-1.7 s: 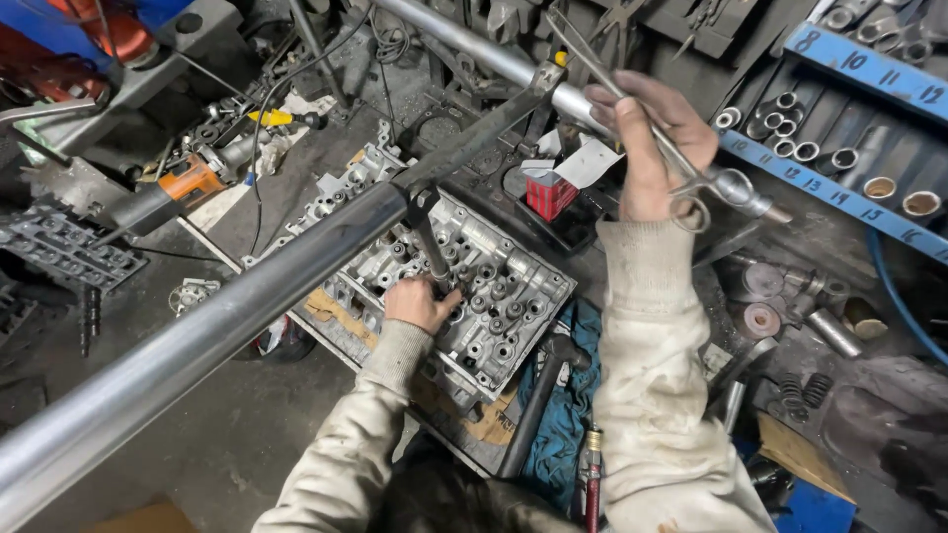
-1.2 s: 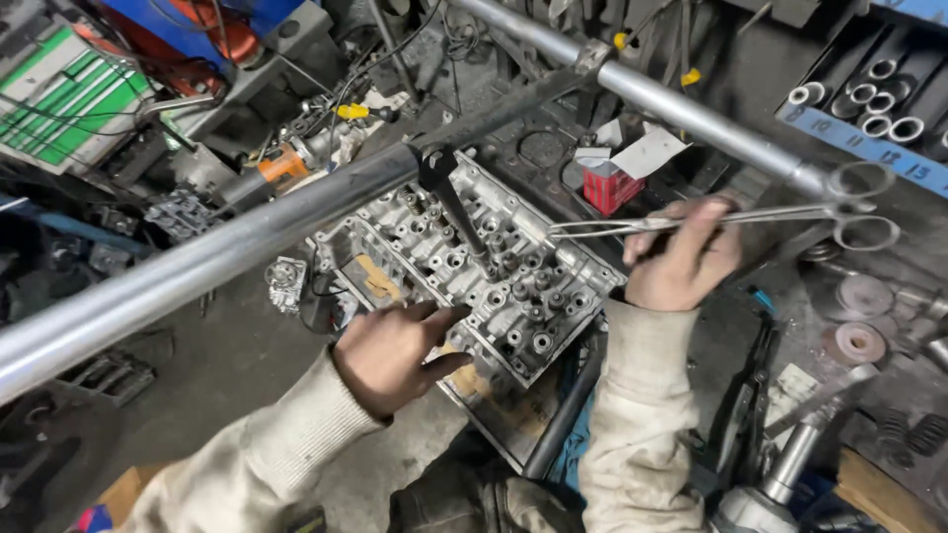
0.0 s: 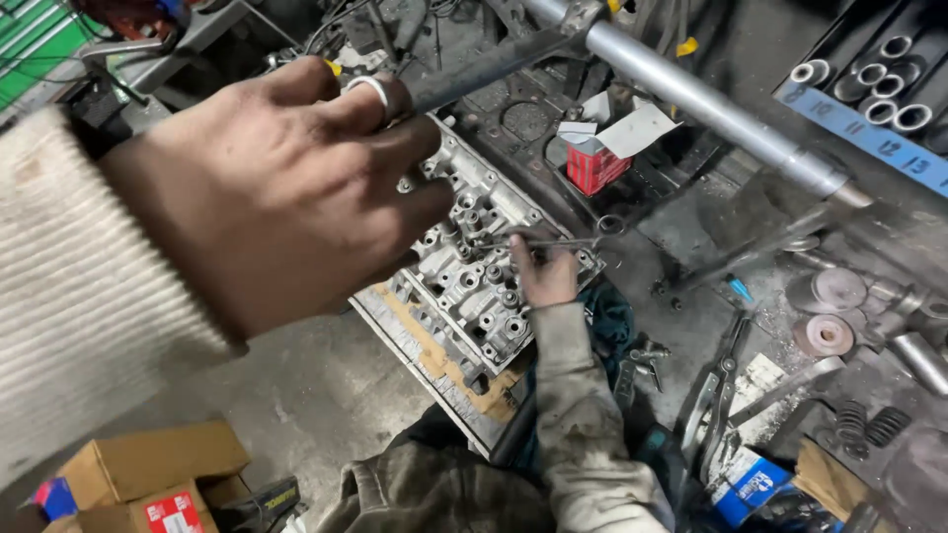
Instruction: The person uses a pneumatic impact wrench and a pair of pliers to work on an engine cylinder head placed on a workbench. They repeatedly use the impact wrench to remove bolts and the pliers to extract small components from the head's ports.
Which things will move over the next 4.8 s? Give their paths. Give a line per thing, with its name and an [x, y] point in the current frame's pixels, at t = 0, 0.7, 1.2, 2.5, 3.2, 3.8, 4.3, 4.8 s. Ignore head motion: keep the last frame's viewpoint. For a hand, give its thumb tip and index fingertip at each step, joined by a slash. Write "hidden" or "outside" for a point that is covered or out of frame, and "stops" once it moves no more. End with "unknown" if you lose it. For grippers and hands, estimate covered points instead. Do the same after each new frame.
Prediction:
long steel ring-handled forceps: [551, 243] [537, 229] [531, 268] [533, 272] [560, 295] [555, 280] [556, 288] [545, 291]
long steel valve spring compressor lever: [378, 104] [411, 130] [416, 140] [370, 183] [345, 204] stops
left hand: [335, 220]/[359, 191] [411, 131]/[408, 129] [393, 167]/[429, 158] [302, 224]/[367, 121] [274, 253]/[320, 174] [294, 245]/[334, 157] [301, 235]/[344, 154] [290, 253]/[335, 160]
right hand: [516, 238]/[515, 230] [505, 228]/[511, 223] [502, 263]/[507, 254] [493, 258]/[494, 251] [512, 281]/[506, 273] [507, 264]/[505, 257] [511, 263]/[512, 253] [505, 277]/[507, 268]

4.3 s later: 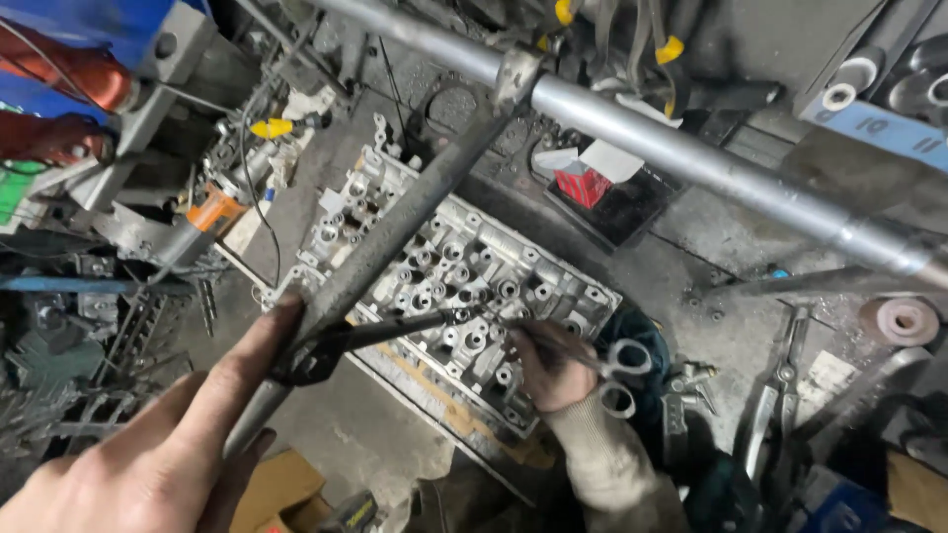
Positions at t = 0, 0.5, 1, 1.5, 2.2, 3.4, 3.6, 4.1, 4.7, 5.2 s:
long steel ring-handled forceps: [566, 348] [554, 354] [563, 313] [554, 324] [674, 313] outside outside [723, 517] [396, 422] [386, 408]
long steel valve spring compressor lever: [299, 343] [306, 341] [305, 356] [304, 339] [298, 335] [272, 337] stops
left hand: [249, 431]/[273, 320] [246, 446]/[269, 320] [257, 445]/[282, 335] [248, 453]/[265, 319] [236, 448]/[265, 313] outside outside/[447, 520] [538, 465]/[518, 445] [255, 332]/[241, 317] [312, 215]/[306, 207]
right hand: [510, 328]/[509, 316] [507, 346]/[506, 335] [517, 313]/[510, 311] [517, 325]/[510, 317] [595, 311]/[578, 322] outside outside [648, 475]/[619, 450] [364, 406]/[357, 394] [351, 391]/[354, 371]

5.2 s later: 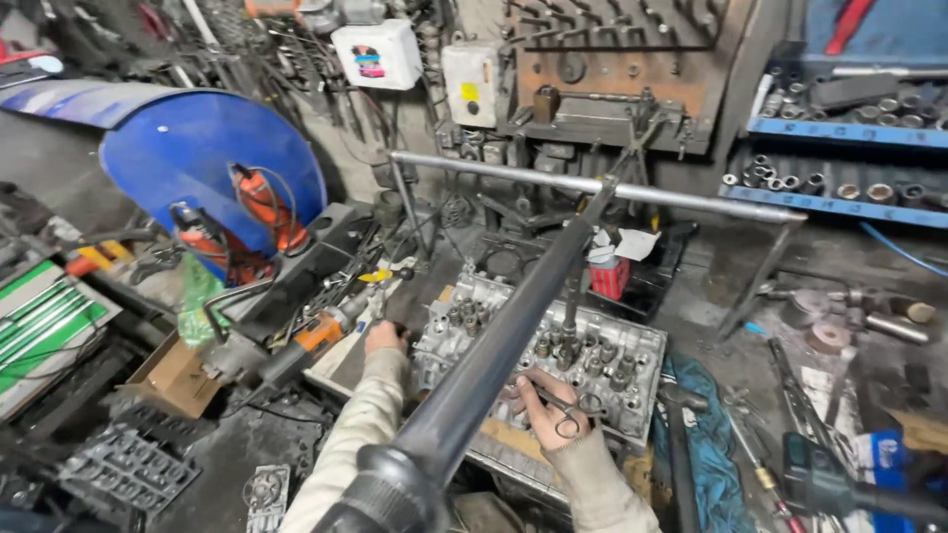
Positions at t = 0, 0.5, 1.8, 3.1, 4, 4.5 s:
long steel ring-handled forceps: [547, 398] [574, 380] [644, 328] [627, 173] [655, 172] [697, 199]
long steel valve spring compressor lever: [578, 234] [578, 234] [578, 234] [614, 219] [617, 230] [670, 211]
left hand: [408, 332]/[402, 328] [406, 338]/[404, 333] [494, 358]/[489, 355] [608, 254]/[619, 215] [605, 300]/[631, 235] [603, 308]/[606, 239]
right hand: [521, 382]/[512, 379] [541, 366]/[533, 369] [614, 315]/[612, 330] [634, 183]/[634, 181] [650, 184]/[652, 180] [690, 191]/[683, 187]

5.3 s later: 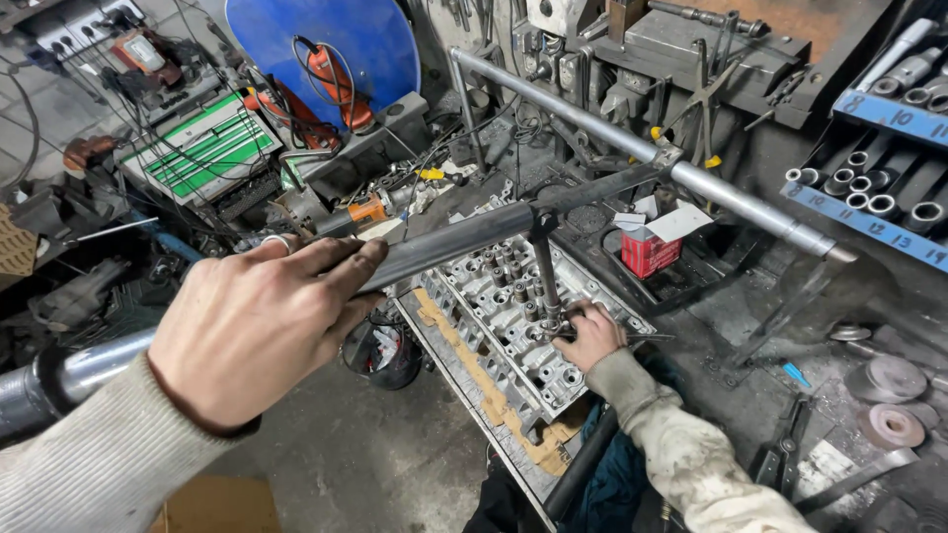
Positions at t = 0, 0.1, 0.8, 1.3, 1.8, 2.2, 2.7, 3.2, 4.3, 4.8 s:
long steel ring-handled forceps: [615, 335] [614, 337] [610, 332] [607, 333] [613, 346] [660, 290] [711, 353] [651, 329] [622, 334] [628, 325]
left hand: [364, 308]/[370, 242] [366, 297]/[362, 238] [528, 404]/[519, 338] [523, 395]/[507, 337] [519, 410]/[506, 353] [574, 353]/[561, 316] [578, 326]/[578, 280] [451, 297]/[453, 196] [520, 241]/[527, 187] [522, 239]/[540, 170]
right hand: [556, 342]/[569, 326] [556, 345]/[569, 331] [552, 343]/[566, 325] [552, 341]/[567, 326] [553, 356]/[567, 335] [644, 262]/[616, 269] [672, 323]/[641, 314] [620, 320]/[614, 324] [587, 322]/[581, 334] [588, 318]/[587, 323]

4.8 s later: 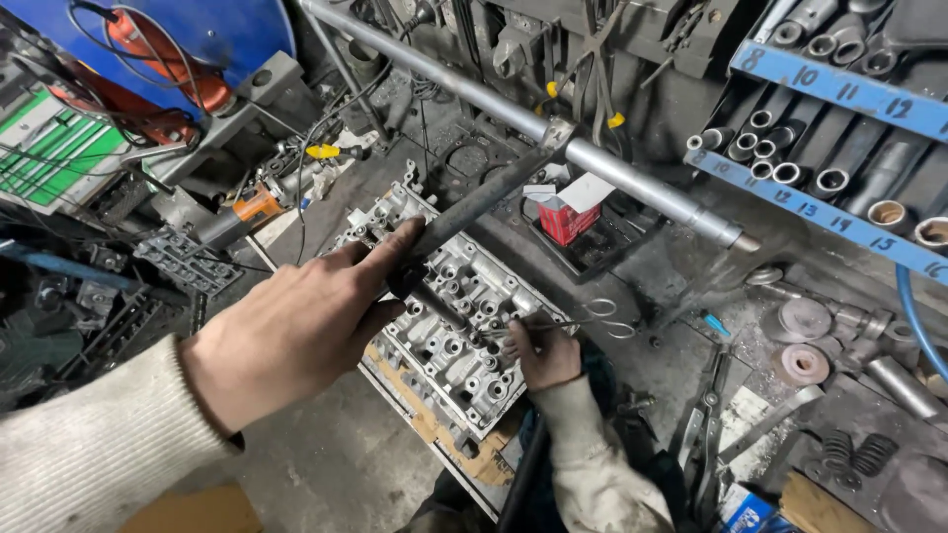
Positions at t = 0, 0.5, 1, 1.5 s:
long steel ring-handled forceps: [557, 326] [550, 314] [575, 320] [617, 391]
long steel valve spring compressor lever: [397, 266] [398, 274] [396, 260] [370, 266]
left hand: [397, 304]/[410, 203] [381, 304]/[404, 212] [375, 284]/[401, 201] [465, 426]/[465, 370]
right hand: [514, 325]/[514, 329] [510, 315]/[510, 327] [538, 309]/[531, 324] [621, 385]/[588, 375]

